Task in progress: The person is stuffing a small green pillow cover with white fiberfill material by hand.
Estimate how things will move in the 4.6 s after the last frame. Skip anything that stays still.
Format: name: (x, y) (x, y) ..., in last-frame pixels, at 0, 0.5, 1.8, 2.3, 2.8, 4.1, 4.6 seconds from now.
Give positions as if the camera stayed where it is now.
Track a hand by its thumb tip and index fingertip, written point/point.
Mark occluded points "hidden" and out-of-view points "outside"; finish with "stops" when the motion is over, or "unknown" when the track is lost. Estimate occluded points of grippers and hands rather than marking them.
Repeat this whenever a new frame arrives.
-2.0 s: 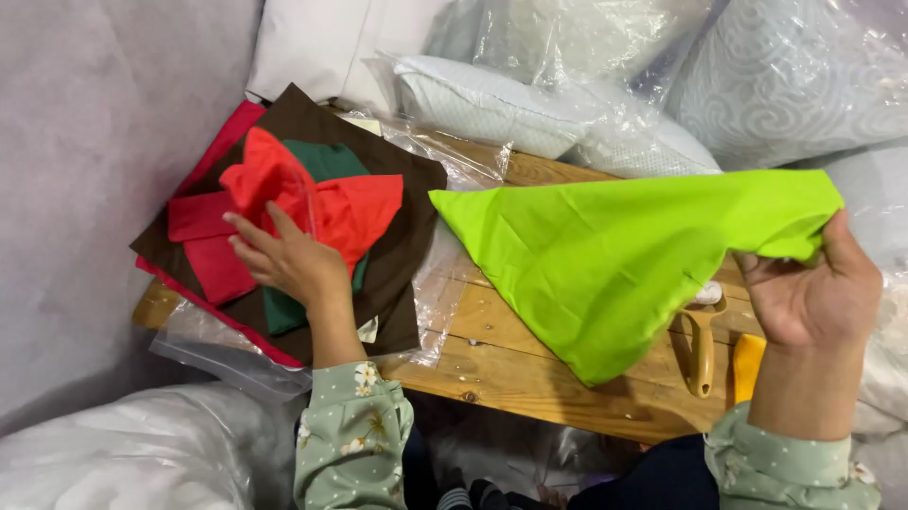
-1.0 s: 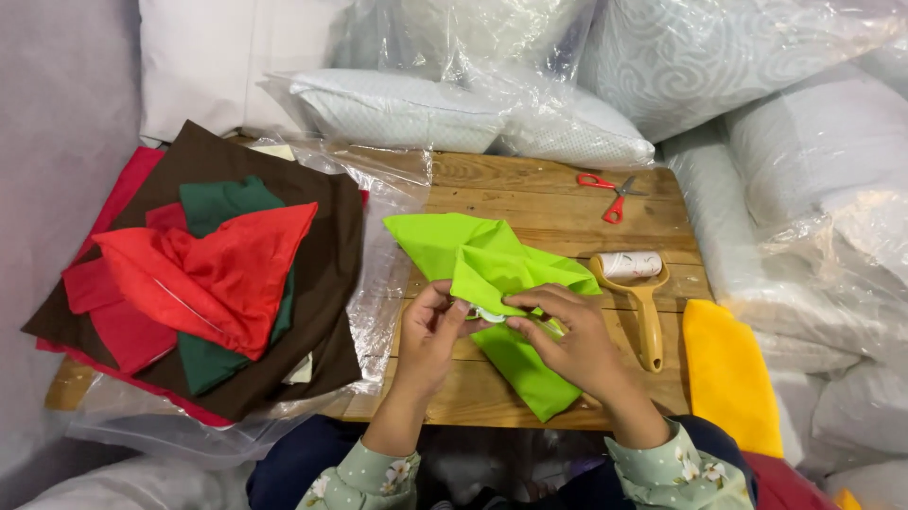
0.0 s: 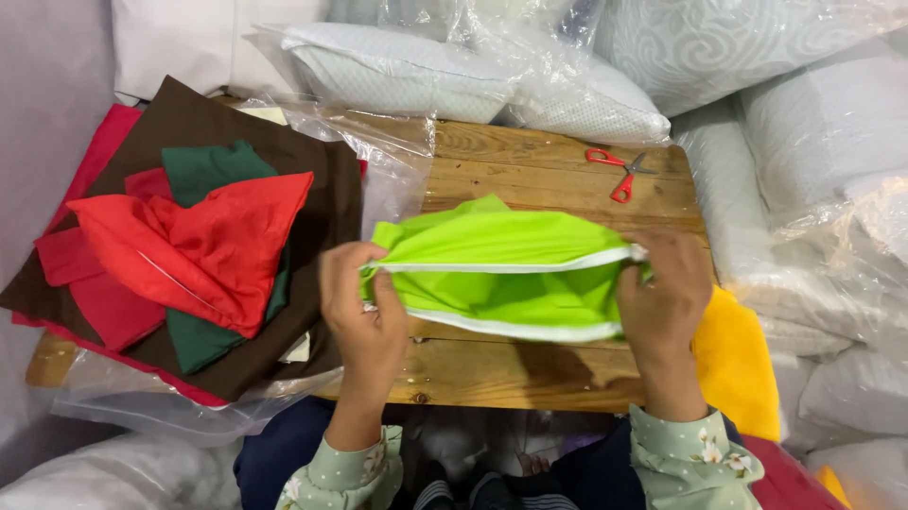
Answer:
lime green pillow cover: (504, 272) (493, 306) (442, 362) (445, 356) (454, 336) (471, 303) (518, 306)
left hand: (379, 265)/(387, 251) (402, 252)/(468, 260) (371, 410)/(452, 296) (410, 423)/(475, 320) (303, 403)/(353, 285) (286, 279)/(286, 235) (413, 285)/(401, 258)
right hand: (641, 258)/(624, 236) (601, 257)/(573, 249) (492, 297)/(487, 301) (522, 278)/(516, 263) (558, 278)/(535, 270) (587, 366)/(575, 298) (643, 274)/(623, 256)

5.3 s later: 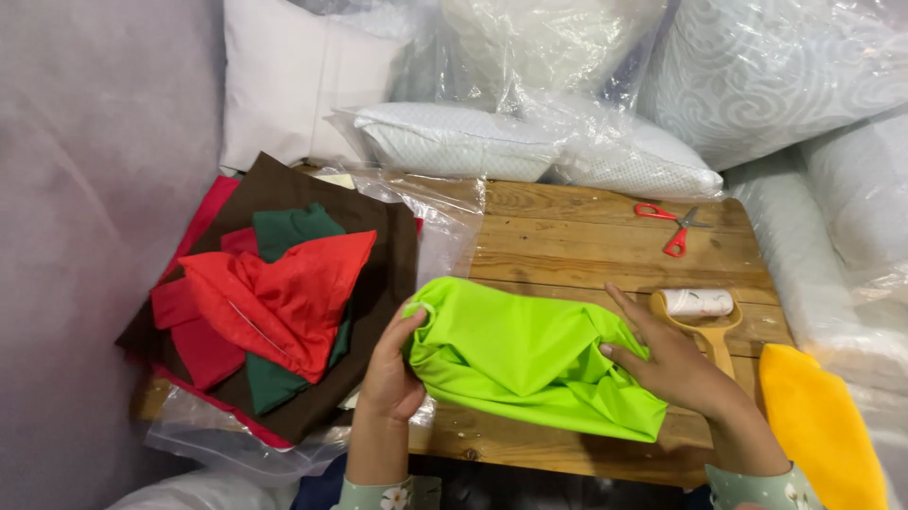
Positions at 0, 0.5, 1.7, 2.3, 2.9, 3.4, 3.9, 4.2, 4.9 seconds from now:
lime green pillow cover: (528, 357) (561, 341) (585, 353) (557, 336) (543, 351) (540, 342) (541, 340) (554, 342) (529, 350)
left hand: (424, 313)/(434, 292) (433, 310)/(430, 277) (456, 330)/(450, 297) (382, 306)/(402, 261) (439, 304)/(421, 292) (506, 362)/(502, 366) (473, 358)/(475, 314) (483, 373)/(491, 290) (471, 382)/(483, 330)
right hand: (604, 347)/(609, 284) (701, 311)/(702, 250) (703, 342)/(676, 313) (710, 313)/(688, 263) (647, 294)/(661, 269) (574, 364)/(562, 357) (609, 412)/(628, 341) (615, 309)/(643, 316) (589, 408)/(573, 343)

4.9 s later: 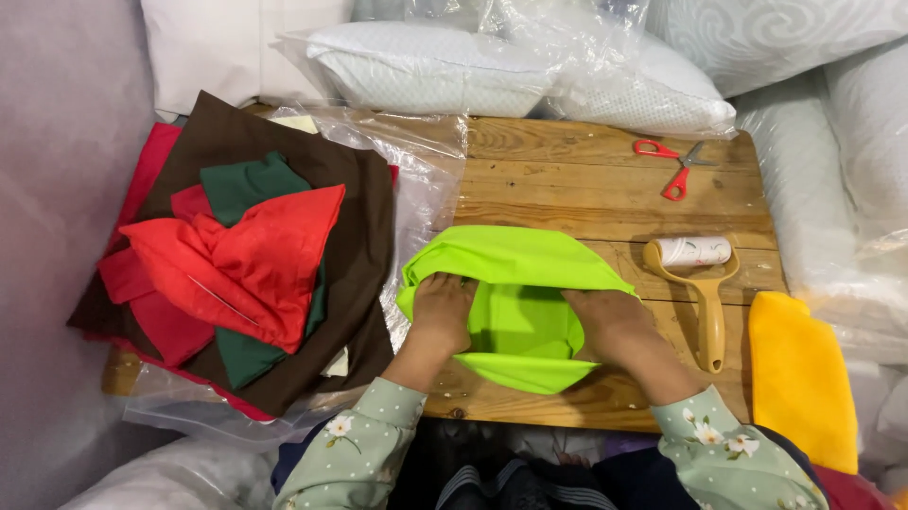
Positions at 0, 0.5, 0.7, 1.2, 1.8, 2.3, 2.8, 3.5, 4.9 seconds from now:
lime green pillow cover: (518, 305) (527, 305) (519, 307) (506, 318) stops
left hand: (459, 338)/(470, 284) (491, 312)/(494, 284) (497, 299)/(495, 251) (426, 378)/(421, 338) outside outside outside outside outside
right hand: (579, 362)/(564, 296) (569, 323)/(564, 263) (568, 319)/(551, 256) (468, 351)/(457, 315) outside outside outside outside outside/(105, 490)

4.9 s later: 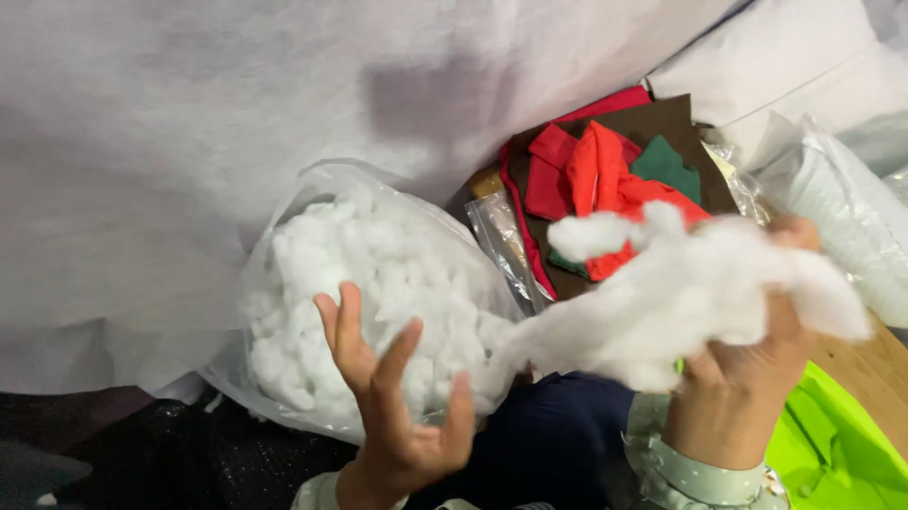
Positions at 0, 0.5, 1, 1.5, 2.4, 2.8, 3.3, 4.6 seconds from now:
handful of white fiberfill: (688, 295) outside (868, 456) (749, 421) (776, 419) (752, 395) (762, 402) (779, 429)
left hand: (455, 378)/(417, 330) (748, 379)/(784, 297) (867, 421)/(821, 360) (809, 400)/(785, 395) (801, 416)/(781, 382) (756, 362)/(727, 348) (750, 382)/(749, 366) (766, 413)/(775, 381)
right hand: (707, 263)/(707, 253) outside outside (838, 459)/(842, 445) (839, 470)/(857, 460) (846, 482)/(868, 461) (820, 464)/(817, 444) (889, 493)/(871, 476)

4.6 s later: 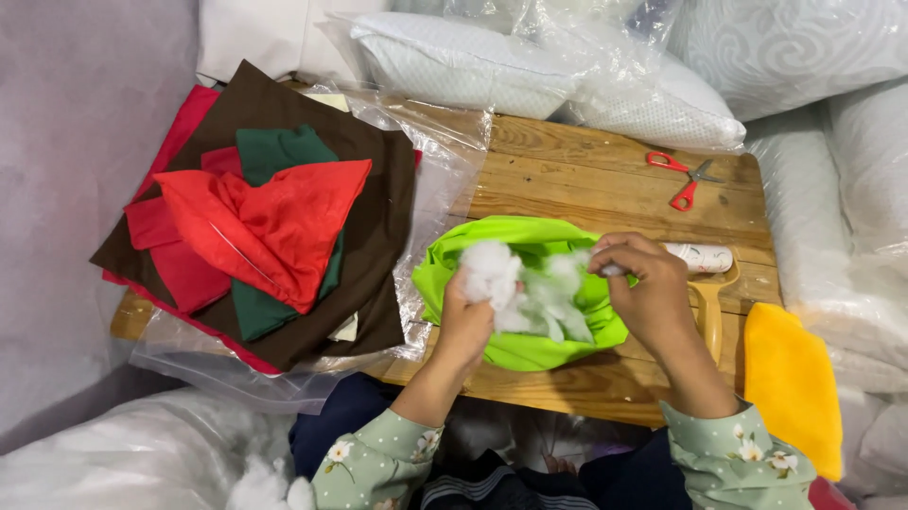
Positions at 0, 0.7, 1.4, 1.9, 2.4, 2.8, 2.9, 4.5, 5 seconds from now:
lime green pillow cover: (525, 292) (525, 292) (525, 292) (525, 292) (527, 296) (532, 303) (534, 306) stops
handful of white fiberfill: (525, 289) (540, 299) (535, 291) (547, 281) (548, 291) (558, 301) (560, 303) (572, 331) (572, 331)
left hand: (510, 285)/(500, 250) (531, 297)/(536, 278) (516, 287)/(519, 269) (497, 277)/(485, 254) (502, 306)/(507, 270) (501, 313)/(504, 288) (509, 294)/(505, 262) unknown
right hand: (609, 268)/(589, 272) (570, 286)/(548, 267) (542, 305)/(523, 281) (612, 250)/(616, 232) (574, 257)/(572, 247) (583, 345)/(582, 343) (587, 332)/(583, 329) outside outside

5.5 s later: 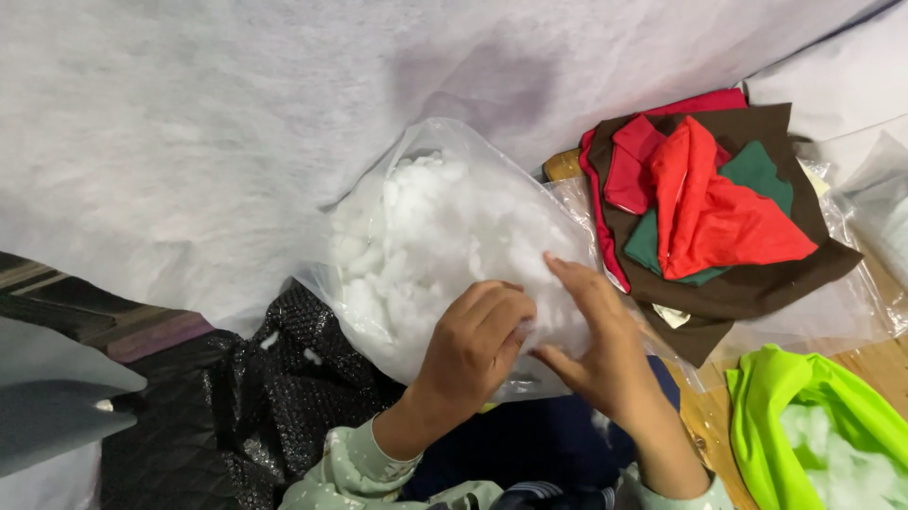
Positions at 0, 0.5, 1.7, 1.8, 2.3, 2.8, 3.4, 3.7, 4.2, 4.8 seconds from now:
handful of white fiberfill: (550, 319) (677, 360) (799, 428) (792, 434) (800, 417) (828, 448) (815, 424) (811, 441) (836, 447) (810, 396)
left hand: (524, 317)/(528, 320) (509, 320)/(528, 274) (859, 440)/(806, 416) (845, 440)/(799, 415) (849, 419)/(804, 401) (825, 456)/(872, 443) (827, 401)/(821, 386) (832, 451)/(869, 419) (820, 447)/(858, 436) (810, 395)/(832, 374)
right hand: (544, 345)/(551, 270) (707, 336)/(696, 329) (871, 471)/(863, 450) (824, 464)/(821, 437) (814, 502)/(849, 450) (851, 480)/(857, 457) outside (803, 480)/(804, 478) (863, 477)/(864, 462) (763, 479)/(767, 471)

